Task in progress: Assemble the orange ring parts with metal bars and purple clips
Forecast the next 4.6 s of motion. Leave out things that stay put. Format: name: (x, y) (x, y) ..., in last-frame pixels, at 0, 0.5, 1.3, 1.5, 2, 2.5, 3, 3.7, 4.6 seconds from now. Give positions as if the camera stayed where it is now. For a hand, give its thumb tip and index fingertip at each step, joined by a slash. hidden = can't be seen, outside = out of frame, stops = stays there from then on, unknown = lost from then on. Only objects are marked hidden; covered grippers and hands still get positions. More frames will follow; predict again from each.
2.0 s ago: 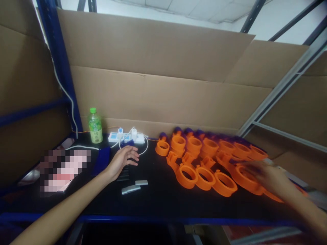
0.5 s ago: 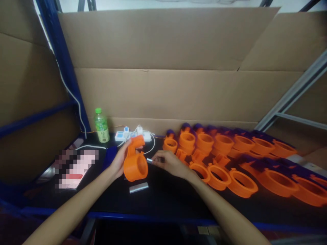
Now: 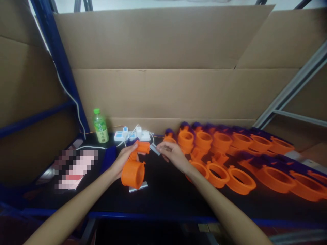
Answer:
orange ring part: (134, 169) (134, 172) (137, 176) (138, 176) (137, 178) (137, 180) (142, 184) (122, 158) (127, 161)
silver metal bar: (155, 149) (154, 150) (153, 149) (153, 149) (151, 151) (151, 151) (149, 153) hidden hidden
left hand: (137, 144)/(143, 148) (139, 147)/(142, 153) (142, 150)/(143, 152) (143, 151)/(144, 150) (145, 153)/(146, 152) (145, 153)/(147, 153) (151, 159)/(153, 158) (119, 133)/(124, 137) (125, 137)/(129, 142)
right hand: (157, 148)/(157, 149) (156, 150)/(157, 152) (156, 151)/(157, 153) (155, 150)/(157, 153) (154, 151)/(155, 153) (154, 151)/(156, 154) (151, 152)/(154, 157) (138, 169)/(146, 171) (137, 178)/(137, 173)

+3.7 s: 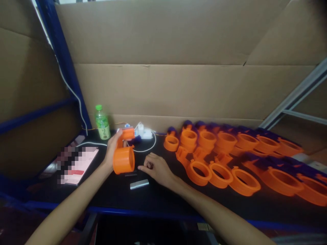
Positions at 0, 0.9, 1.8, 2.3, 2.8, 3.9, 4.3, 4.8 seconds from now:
orange ring part: (124, 155) (128, 158) (148, 176) (139, 171) (134, 167) (136, 165) (136, 165) (137, 168)
left hand: (121, 130)/(126, 134) (128, 134)/(131, 139) (148, 150)/(147, 151) (139, 143)/(140, 147) (134, 138)/(134, 144) (131, 139)/(133, 145) (132, 139)/(135, 143) (131, 140)/(132, 148)
right hand: (140, 166)/(147, 169) (139, 175)/(138, 170) (155, 151)/(152, 145) (149, 147)/(143, 142) unknown

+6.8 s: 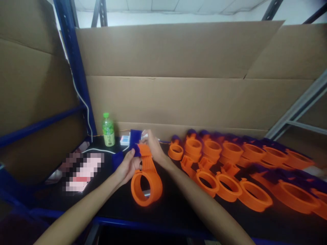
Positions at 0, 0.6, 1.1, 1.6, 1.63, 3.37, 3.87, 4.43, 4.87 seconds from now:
orange ring part: (147, 181) (152, 171) (151, 166) (152, 165) (152, 164) (248, 169) (293, 188) (281, 194) (281, 194)
purple clip: (136, 137) (146, 148) (149, 147) (150, 151) (150, 150) (227, 146) (272, 170) (264, 175) (264, 175)
left hand: (134, 148)/(148, 149) (140, 148)/(141, 145) (139, 147)/(137, 142) (142, 152)/(136, 141) (143, 154)/(137, 141) (139, 147)/(140, 144) (142, 152)/(143, 149) (144, 154)/(145, 152) (144, 153)/(145, 153)
right hand: (141, 137)/(141, 134) (151, 157)/(152, 151) (152, 153)/(152, 146) (152, 155)/(153, 149) (152, 154)/(154, 150) (227, 171)/(237, 151) (271, 178)/(281, 176) (263, 182)/(268, 180) (246, 180)/(251, 183)

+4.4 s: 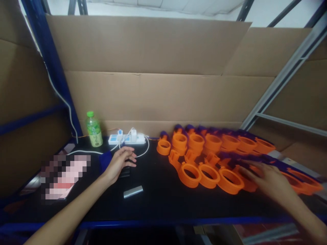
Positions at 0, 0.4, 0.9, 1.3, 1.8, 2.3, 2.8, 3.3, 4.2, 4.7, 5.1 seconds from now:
orange ring part: (229, 179) (228, 177) (175, 158) (128, 163) (121, 161) (121, 162) (124, 171) (125, 174) (127, 179) (131, 183) (132, 186)
silver metal bar: (136, 191) (136, 191) (136, 191) (136, 191) (136, 190) (136, 187) (150, 154) (150, 155) (148, 154) stops
left hand: (132, 151)/(133, 149) (132, 151)/(134, 150) (139, 156)/(145, 152) (124, 143)/(133, 142) (120, 141)/(129, 142) (120, 141)/(130, 143) (130, 148)/(135, 150) (135, 152)/(139, 150) (139, 157)/(142, 155) (144, 161)/(146, 159) (145, 162)/(148, 161)
right hand: (237, 167)/(242, 165) (224, 167)/(228, 169) (187, 151)/(187, 149) (137, 156)/(135, 156) (135, 194)/(130, 190) (137, 190)/(137, 189) (150, 150)/(151, 153) (150, 151)/(150, 153) (149, 153)/(150, 155) (148, 154)/(149, 156) (147, 151)/(147, 154)

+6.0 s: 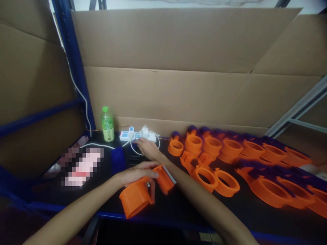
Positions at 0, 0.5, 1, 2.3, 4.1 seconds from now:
orange ring part: (139, 195) (139, 190) (139, 189) (149, 175) (140, 170)
silver metal bar: (170, 175) (166, 168) (165, 166) hidden hidden
left hand: (160, 175)/(169, 170) (157, 168)/(164, 165) (156, 166)/(164, 164) (149, 149)/(146, 147) (136, 142)/(140, 145)
right hand: (139, 145)/(133, 142) (139, 143)/(134, 142) (135, 156)/(132, 156) (150, 149)/(145, 147) (149, 142)/(147, 140)

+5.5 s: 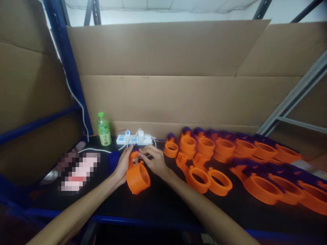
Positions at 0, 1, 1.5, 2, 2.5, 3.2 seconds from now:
orange ring part: (137, 175) (132, 164) (132, 168) (138, 161) (141, 163) (144, 164)
small purple roller: (135, 148) (126, 137) (128, 140) (126, 139) (128, 142) hidden
purple clip: (114, 160) (114, 160) (127, 152) (141, 143) (146, 146) (141, 146)
left hand: (133, 146)/(134, 150) (127, 139)/(134, 141) (128, 141)/(135, 142) (128, 141)/(130, 138) (131, 144)/(133, 142) (135, 149)/(135, 142)
right hand: (140, 154)/(139, 154) (132, 146)/(132, 148) unknown

